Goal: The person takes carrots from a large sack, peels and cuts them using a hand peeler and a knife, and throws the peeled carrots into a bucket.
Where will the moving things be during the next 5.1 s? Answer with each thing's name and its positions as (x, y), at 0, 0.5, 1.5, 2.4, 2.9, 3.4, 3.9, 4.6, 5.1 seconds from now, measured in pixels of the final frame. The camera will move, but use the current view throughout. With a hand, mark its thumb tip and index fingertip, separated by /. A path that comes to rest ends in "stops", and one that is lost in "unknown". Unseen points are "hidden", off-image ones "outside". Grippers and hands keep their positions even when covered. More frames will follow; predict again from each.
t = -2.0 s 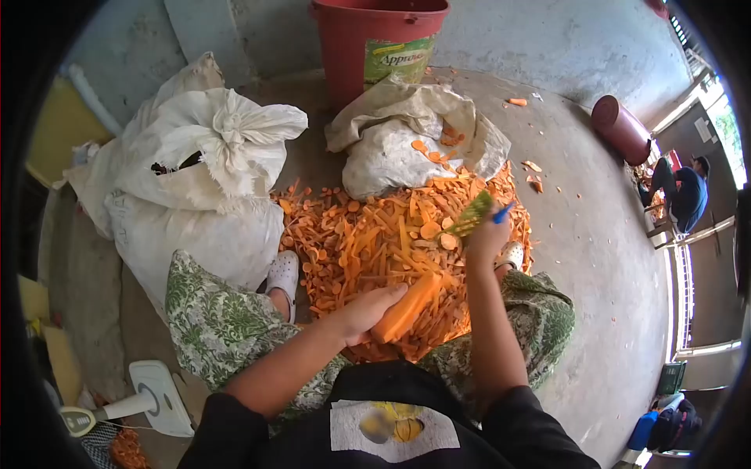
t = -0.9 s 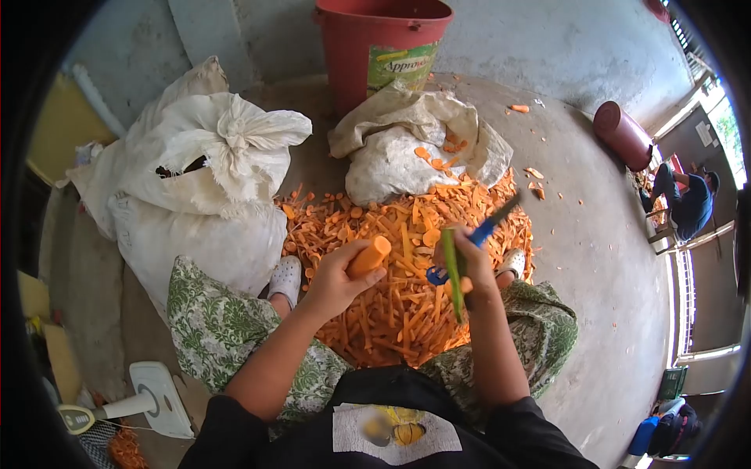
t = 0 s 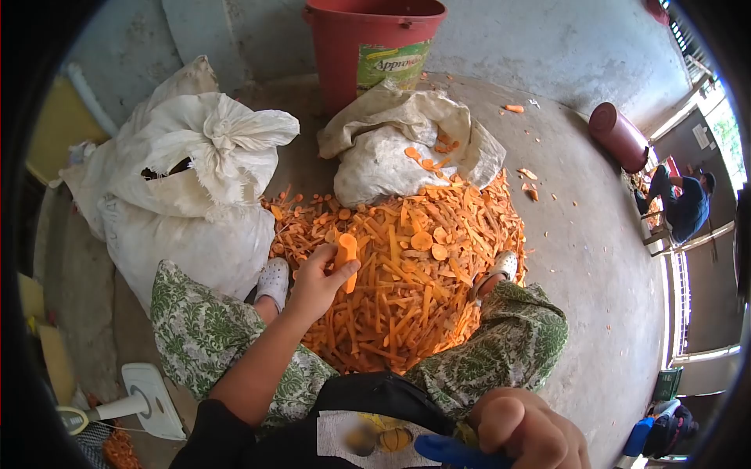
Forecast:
carrot: (347, 260) (343, 258) (348, 262) (350, 280) (356, 307) outside hidden hidden hidden
blue-handled knife: (469, 453) (473, 456) (410, 257) (377, 281) (453, 238) (475, 259) (464, 263) (427, 263) (423, 258)
green hand peeler: (467, 435) (467, 438) (390, 299) (389, 308) (455, 282) (469, 299) (461, 304) (431, 298) (427, 291)
left hand: (356, 263)/(351, 254) (342, 253)/(346, 248) (358, 285)/(352, 258) (354, 300)/(353, 280) (361, 323)/(357, 293) outside (174, 186)/(172, 186) (185, 186)/(178, 194) (206, 176)/(202, 167)
right hand: outside outside (387, 267)/(383, 263) (386, 291)/(392, 287) (461, 255)/(468, 261) (471, 274)/(478, 281) (462, 276)/(470, 282) (429, 274)/(437, 279) (424, 269)/(435, 271)

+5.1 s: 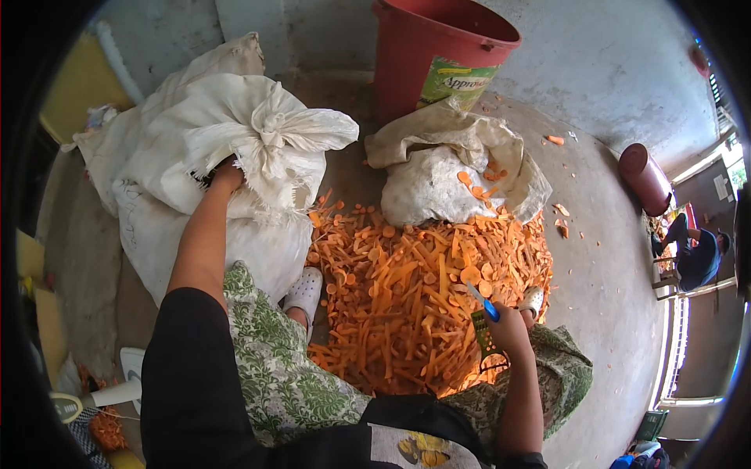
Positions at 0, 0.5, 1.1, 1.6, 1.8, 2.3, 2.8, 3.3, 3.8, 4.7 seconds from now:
carrot: hidden (235, 160) (422, 321) (448, 354) (451, 357) (447, 364) (441, 370) (444, 362) (453, 387) (436, 375)
blue-handled knife: (486, 304) (486, 299) (560, 281) (518, 298) (511, 304) (514, 310) (521, 312) (550, 288) (539, 282) (495, 326)
green hand peeler: (485, 337) (487, 332) (505, 318) (468, 330) (471, 326) (468, 337) (470, 338) (504, 300) (508, 287) (454, 347)
left hand: (245, 171)/(240, 159) (229, 146)/(223, 151) (411, 288)/(427, 298) (445, 314)/(467, 320) (450, 318)/(469, 326) (455, 318)/(471, 334) (453, 324)/(469, 341) (452, 336)/(463, 356) (462, 361)/(465, 383) (444, 326)/(461, 341)
right hand: (485, 315)/(494, 318) (488, 310)/(495, 314) (530, 284)/(516, 297) (499, 298)/(486, 316) (501, 297)/(488, 311) (500, 304)/(487, 313) (508, 303)/(492, 321) (533, 285)/(516, 294) (531, 275)/(519, 285) (486, 313)/(478, 325)

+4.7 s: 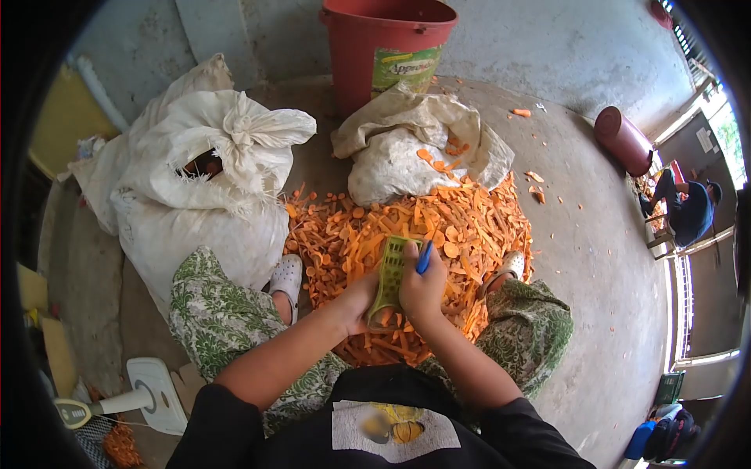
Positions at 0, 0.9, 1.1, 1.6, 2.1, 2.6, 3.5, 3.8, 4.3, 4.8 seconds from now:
carrot: (385, 314) (388, 306) (388, 303) (382, 307) (389, 295) (394, 300) (393, 316) (381, 278) (378, 261) (396, 272)
blue-handled knife: (426, 254) (429, 242) (433, 240) (440, 241) (480, 224) (504, 220) (465, 237) (465, 230) (403, 267) (397, 237)
green hand peeler: (390, 278) (395, 269) (397, 267) (396, 269) (431, 245) (460, 230) (429, 248) (444, 260) (411, 303) (394, 304)
left hand: (385, 265)/(405, 279) (392, 268)/(408, 282) (392, 266)/(408, 281) (385, 267)/(403, 280) (392, 267)/(409, 286) (398, 274)/(411, 294) (402, 286)/(413, 305) (394, 273)/(392, 271) (389, 271)/(384, 248) (398, 286)/(402, 262)
right hand: (413, 241)/(411, 257) (414, 234)/(417, 252) (418, 232)/(415, 248) (419, 236)/(412, 254) (458, 220)/(443, 232) (485, 219)/(472, 226) (452, 224)/(446, 234) (451, 224)/(445, 233) (401, 276)/(411, 276) (384, 264)/(376, 267)

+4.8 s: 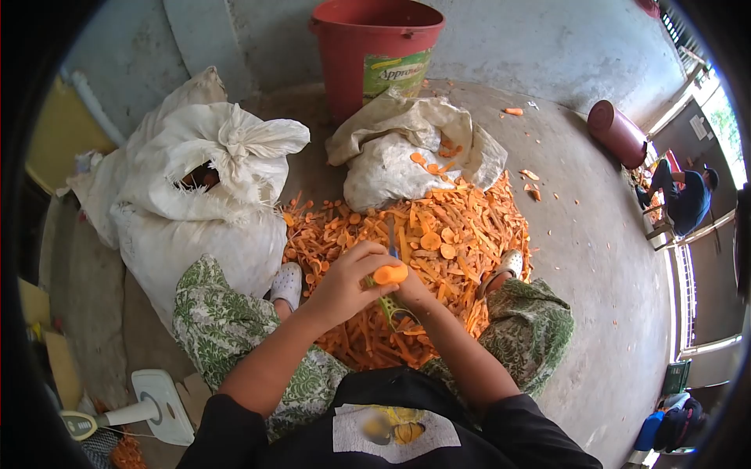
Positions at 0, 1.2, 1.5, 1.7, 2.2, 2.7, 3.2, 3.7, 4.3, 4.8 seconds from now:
carrot: (390, 274) (367, 264) (368, 297) (374, 294) (329, 247) hidden hidden hidden hidden hidden
blue-handled knife: (392, 240) (387, 270) (437, 240) (454, 244) (471, 250) (464, 248) (445, 253) (435, 249) stops
green hand peeler: (392, 307) (398, 300) (441, 279) (463, 286) (467, 293) (465, 292) (449, 293) (441, 283) (437, 282) (435, 280)
left hand: (393, 288)/(395, 264) (366, 280)/(369, 259) (375, 315)/(382, 299) (380, 311)/(381, 291) (311, 252)/(323, 238) (255, 81)/(248, 82) (196, 196)/(190, 205) (184, 207)/(178, 205) (175, 211)/(170, 201) (173, 181)/(173, 178)
right hand: (380, 268)/(372, 271) (401, 279)/(407, 280) (445, 261)/(447, 265) (467, 263)/(471, 268) (470, 265)/(472, 274) (465, 265)/(470, 270) (446, 264)/(455, 272) (436, 257)/(446, 265) (433, 258)/(441, 262) (433, 258)/(442, 259)

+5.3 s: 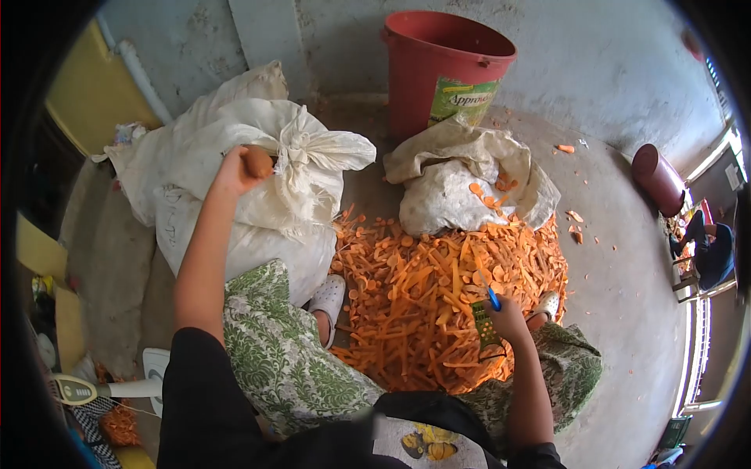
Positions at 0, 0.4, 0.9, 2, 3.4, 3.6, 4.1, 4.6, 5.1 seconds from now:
carrot: (258, 163) (415, 256) (461, 349) (455, 350) (457, 335) (448, 353) (448, 348) (458, 339) (466, 348)
blue-handled knife: (492, 294) (561, 269) (513, 298) (514, 303) (558, 278) (500, 304) (529, 296) (565, 279) (575, 279)
green hand peeler: (486, 327) (513, 293) (476, 320) (478, 316) (511, 293) (464, 322) (484, 313) (518, 289) (533, 282)
left hand: (248, 147)/(262, 148) (409, 225)/(434, 246) (460, 313)/(479, 319) (470, 314)/(482, 328) (459, 314)/(471, 330) (454, 312)/(469, 326) (460, 316)/(471, 336) (460, 318)/(472, 335) (467, 327)/(476, 347)
right hand: (487, 304)/(492, 307) (531, 264)/(523, 274) (502, 289)/(495, 303) (502, 290)/(494, 301) (537, 273)/(521, 284) (489, 292)/(484, 305) (512, 285)/(500, 298) (545, 273)/(532, 280) (560, 271)/(545, 276)

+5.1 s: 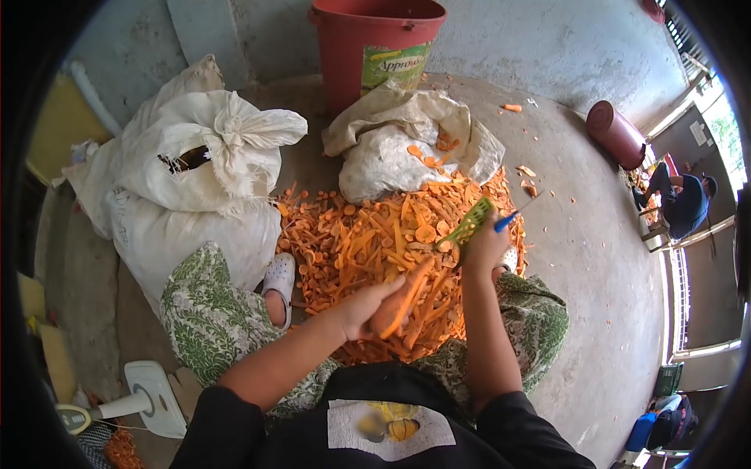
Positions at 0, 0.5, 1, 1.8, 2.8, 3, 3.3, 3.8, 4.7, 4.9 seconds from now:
carrot: (400, 300) (400, 299) (405, 308) (383, 306) (390, 305) (395, 288) (367, 256) (386, 300) (370, 252) (373, 262)
blue-handled knife: (513, 217) (504, 218) (511, 219) (426, 250) (461, 216) (513, 215) (434, 244) (437, 246) (401, 248) (414, 244)
green hand peeler: (466, 225) (467, 223) (478, 218) (391, 269) (421, 233) (478, 220) (415, 275) (398, 265) (411, 289) (417, 280)
left hand: (397, 277)/(411, 298) (397, 278)/(410, 297) (400, 281)/(413, 303) (386, 260)/(406, 278) (392, 271)/(408, 288) (392, 269)/(404, 289) (369, 238)/(380, 249) (384, 259)/(404, 269) (385, 257)/(371, 253) (385, 271)/(380, 257)
right hand: (493, 210)/(478, 218) (491, 210)/(478, 219) (503, 208)/(489, 212) (420, 230)/(415, 243) (447, 206)/(440, 214) (502, 206)/(492, 210) (422, 239)/(425, 245) (426, 231)/(422, 248) (403, 261)/(410, 262) (411, 257)/(416, 263)

